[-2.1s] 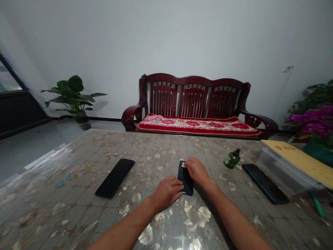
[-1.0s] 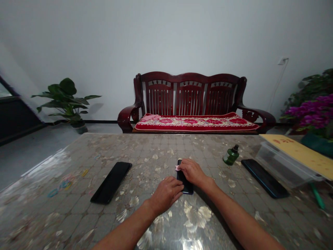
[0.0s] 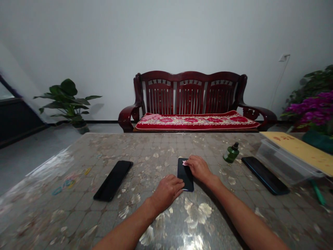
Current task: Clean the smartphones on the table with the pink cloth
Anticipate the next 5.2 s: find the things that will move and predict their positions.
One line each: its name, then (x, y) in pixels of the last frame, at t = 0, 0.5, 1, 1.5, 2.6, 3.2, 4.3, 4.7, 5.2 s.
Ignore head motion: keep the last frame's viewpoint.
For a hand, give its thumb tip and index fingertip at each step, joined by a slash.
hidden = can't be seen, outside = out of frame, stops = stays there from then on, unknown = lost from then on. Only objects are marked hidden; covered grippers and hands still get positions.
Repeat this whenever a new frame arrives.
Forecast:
purple-backed smartphone: (186, 174) (186, 175) (186, 174) (186, 175) (185, 174) (184, 174) (179, 173) stops
pink cloth: (185, 163) (184, 171) (184, 168) (184, 168) (199, 164) (200, 162) (193, 166) (187, 169) (186, 167)
left hand: (183, 190)/(185, 187) (184, 190)/(184, 188) (183, 191)/(184, 188) (184, 191)/(184, 188) (177, 175)/(182, 173) (177, 166)/(191, 162) (171, 185)/(170, 165) stops
right hand: (188, 164)/(184, 167) (187, 169)/(183, 172) (186, 169)/(182, 172) (187, 168)/(182, 171) (196, 159)/(195, 158) (199, 157)/(198, 156) (196, 167)/(190, 166) (191, 170)/(186, 171) (189, 168)/(184, 169)

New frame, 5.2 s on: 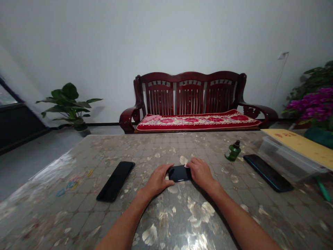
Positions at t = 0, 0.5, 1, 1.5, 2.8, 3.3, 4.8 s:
pink cloth: (187, 166) (188, 165) (189, 165) (189, 169) (193, 171) (191, 171) (183, 170)
right hand: (190, 167)/(186, 168) (191, 167)/(185, 167) (192, 168)/(187, 168) (194, 171)/(189, 172) (198, 174)/(192, 175) (196, 172)/(191, 174) (188, 172)/(183, 172)

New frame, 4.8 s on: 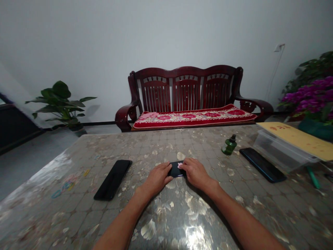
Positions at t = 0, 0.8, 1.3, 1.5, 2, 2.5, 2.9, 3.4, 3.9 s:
pink cloth: (181, 166) (183, 168) (183, 170) (190, 163) (187, 165) (196, 157) (199, 159) (199, 159) (190, 157)
left hand: (170, 179)/(173, 167) (170, 178)/(173, 167) (170, 179)/(172, 166) (170, 178)/(173, 166) (171, 178)/(173, 167) (173, 178)/(172, 169) (181, 184)/(174, 175) (181, 187)/(179, 178) (179, 184)/(182, 181)
right hand: (185, 168)/(180, 168) (188, 170)/(183, 170) (190, 172)/(184, 173) (193, 167)/(187, 167) (191, 169)/(184, 169) (196, 158)/(192, 155) (197, 156)/(195, 153) (197, 155)/(196, 153) (190, 156)/(186, 155)

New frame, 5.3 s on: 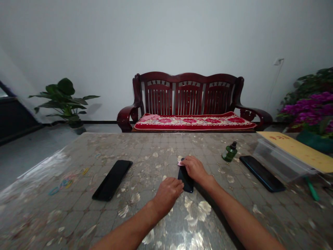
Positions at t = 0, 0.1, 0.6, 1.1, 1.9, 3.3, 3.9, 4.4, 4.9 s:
purple-backed smartphone: (186, 175) (187, 176) (186, 175) (186, 175) (186, 174) (182, 172) (182, 175) (180, 176) (179, 177)
pink cloth: (181, 163) (180, 165) (181, 173) (183, 173) (185, 173) (208, 163) (198, 166) (184, 170) (176, 171)
left hand: (184, 189)/(183, 189) (184, 189)/(184, 188) (184, 189)/(184, 188) (185, 189)/(183, 189) (184, 188)/(182, 189) (170, 171)/(180, 158) (170, 184)/(173, 166) (169, 188)/(169, 164) (169, 188)/(169, 163)
right hand: (184, 165)/(179, 167) (185, 166)/(179, 168) (187, 172)/(180, 175) (188, 173)/(181, 176) (189, 175)/(183, 177) (206, 160)/(205, 157) (196, 166)/(193, 165) (188, 172)/(182, 172) (182, 172)/(176, 172)

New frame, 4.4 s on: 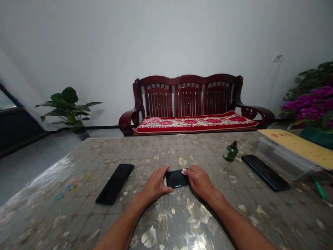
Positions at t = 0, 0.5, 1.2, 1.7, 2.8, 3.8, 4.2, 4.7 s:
purple-backed smartphone: (181, 178) (180, 178) (182, 178) (182, 178) (182, 177) (184, 177) (186, 172) (185, 171)
pink cloth: (185, 172) (177, 173) (185, 170) (186, 172) (181, 175) (189, 172) (198, 161) (186, 164)
left hand: (171, 190)/(170, 166) (171, 190)/(170, 165) (172, 188)/(170, 164) (172, 188)/(171, 165) (173, 187)/(173, 167) (174, 185)/(174, 176) (174, 176)/(175, 172) (174, 174)/(175, 173)
right hand: (189, 173)/(183, 173) (182, 174)/(177, 173) (188, 173)/(182, 172) (191, 175)/(183, 174) (186, 177)/(181, 178) (194, 174)/(187, 175) (204, 166)/(196, 162) (192, 171)/(184, 166)

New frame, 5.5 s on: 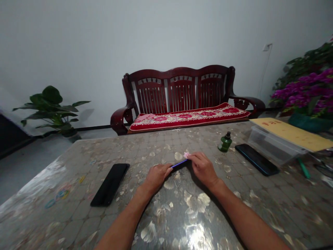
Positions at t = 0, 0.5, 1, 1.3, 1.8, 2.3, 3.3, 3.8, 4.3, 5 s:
purple-backed smartphone: (181, 163) (182, 164) (181, 166) (176, 160) (175, 155) (165, 161) (175, 169) stops
pink cloth: (187, 155) (195, 155) (194, 156) (196, 171) (188, 176) (185, 184) (174, 160) (173, 156) (172, 164) (173, 159)
left hand: (171, 169)/(172, 167) (171, 170)/(173, 168) (168, 174)/(172, 170) (167, 154)/(166, 153) (161, 151)/(179, 143) (156, 153)/(172, 148) (168, 160)/(178, 162) unknown
right hand: (192, 161)/(184, 158) (200, 160)/(191, 155) (196, 160)/(189, 159) (189, 164)/(187, 165) (184, 168)/(178, 169) (182, 183)/(179, 175) (176, 165)/(173, 164) (175, 161)/(170, 159) (174, 166)/(169, 164) (175, 164)/(170, 164)

